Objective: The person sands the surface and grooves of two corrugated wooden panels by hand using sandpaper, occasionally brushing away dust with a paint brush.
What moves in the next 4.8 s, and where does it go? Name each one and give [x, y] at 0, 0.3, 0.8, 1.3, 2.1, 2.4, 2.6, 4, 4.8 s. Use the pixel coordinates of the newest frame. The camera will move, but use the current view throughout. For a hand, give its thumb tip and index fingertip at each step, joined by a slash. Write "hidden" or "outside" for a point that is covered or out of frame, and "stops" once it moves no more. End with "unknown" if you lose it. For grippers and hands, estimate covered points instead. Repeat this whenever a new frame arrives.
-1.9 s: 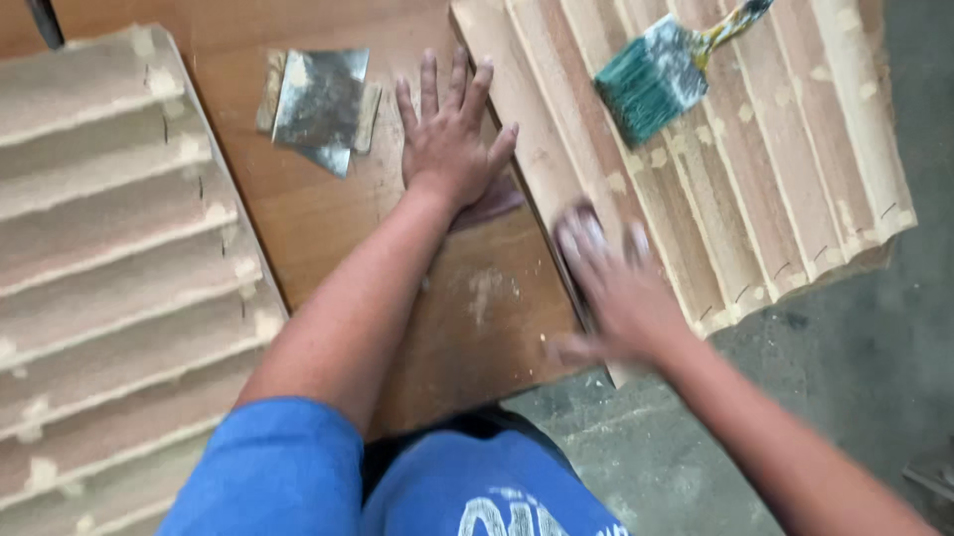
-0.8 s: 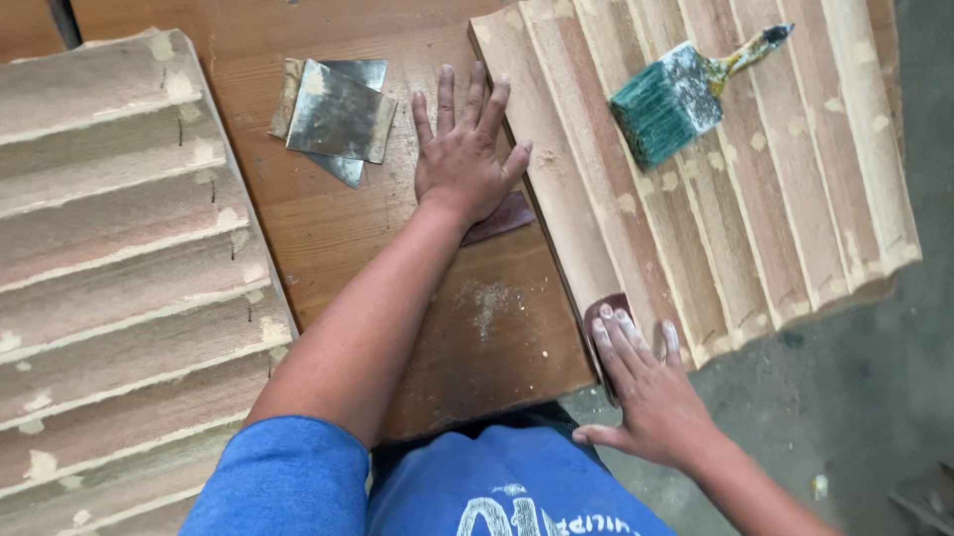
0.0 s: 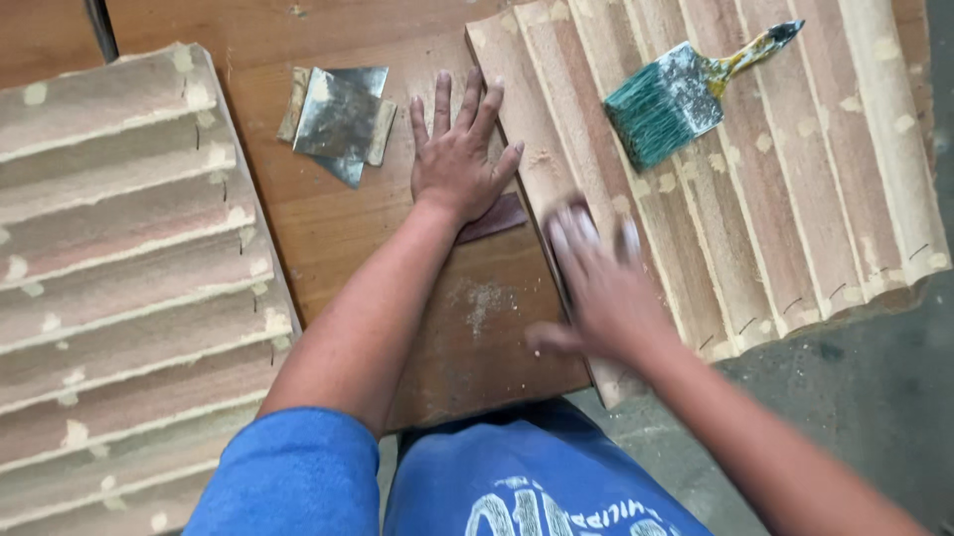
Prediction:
maroon sandpaper piece: [572, 250] [566, 235] [556, 211] [549, 191] [645, 152] [633, 206] [609, 269] [584, 371] [724, 371]
left hand: [520, 151]/[501, 89] [521, 153]/[501, 90] [521, 149]/[502, 91] [518, 137]/[501, 84] [524, 264]/[509, 170] [556, 258]/[515, 208] [589, 266]/[566, 230] [571, 368]/[546, 308] [737, 393]/[698, 347]
right hand: [519, 348]/[552, 228] [510, 325]/[542, 213] [504, 307]/[537, 196] [497, 290]/[530, 172] [642, 155]/[630, 118] [665, 214]/[648, 184] [632, 243]/[618, 241] [584, 374]/[558, 368] [740, 384]/[716, 349]

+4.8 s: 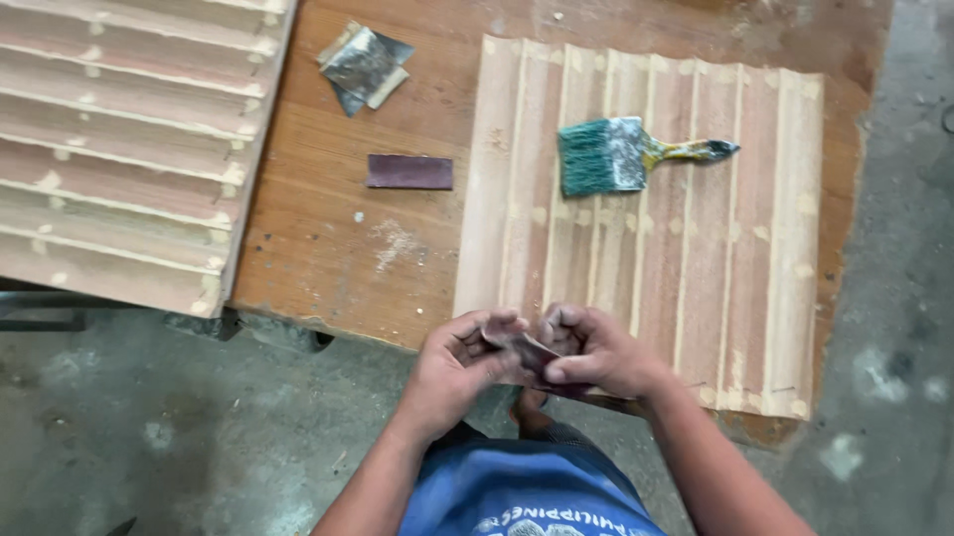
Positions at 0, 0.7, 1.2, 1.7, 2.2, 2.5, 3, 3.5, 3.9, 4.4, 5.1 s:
maroon sandpaper piece: [531, 354] [488, 233] [495, 222] [495, 187] [495, 210] [497, 180] [496, 189] [486, 240] [489, 208] [487, 257] [499, 173]
left hand: [523, 363]/[517, 321] [505, 265]/[499, 225] [564, 279]/[499, 205] [567, 261]/[503, 178] [561, 275]/[503, 188] [572, 257]/[506, 172] [570, 268]/[506, 179] [561, 304]/[496, 211] [565, 276]/[499, 188] [561, 320]/[498, 226] [574, 248]/[506, 168]
right hand: [541, 374]/[543, 347] [575, 117]/[593, 82] [560, 111]/[590, 73] [558, 113]/[591, 74] stops

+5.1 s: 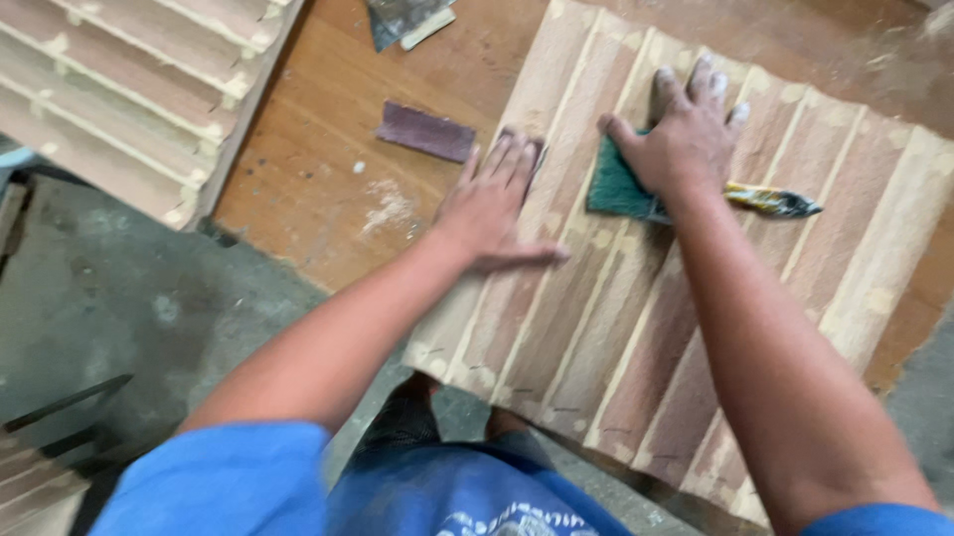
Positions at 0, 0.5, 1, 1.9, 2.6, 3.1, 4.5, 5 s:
maroon sandpaper piece: [513, 164] [512, 161] [482, 218] [477, 233] [486, 217] [499, 175] [502, 168] [496, 190]
left hand: [569, 273]/[526, 159] [561, 292]/[523, 172] [539, 330]/[505, 208] [533, 332]/[501, 217] [551, 315]/[505, 199] [559, 285]/[512, 173] [563, 279]/[516, 164] [555, 289]/[514, 176]

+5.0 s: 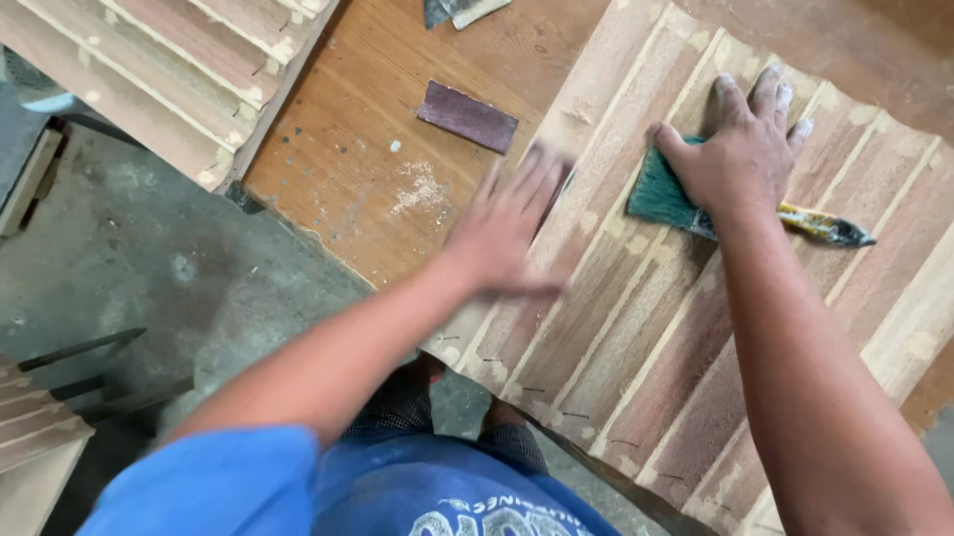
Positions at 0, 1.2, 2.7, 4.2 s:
maroon sandpaper piece: [538, 180] [558, 158] [592, 100] [254, 188]
paint brush with green bristles: [714, 199] [714, 199] [714, 199] [509, 319]
left hand: [587, 289]/[558, 168] [607, 271]/[570, 151] [605, 147]/[613, 86] [238, 193]/[263, 170]
right hand: [654, 125]/[725, 75] [652, 127]/[723, 75] [658, 122]/[724, 75] [511, 320]/[521, 294]

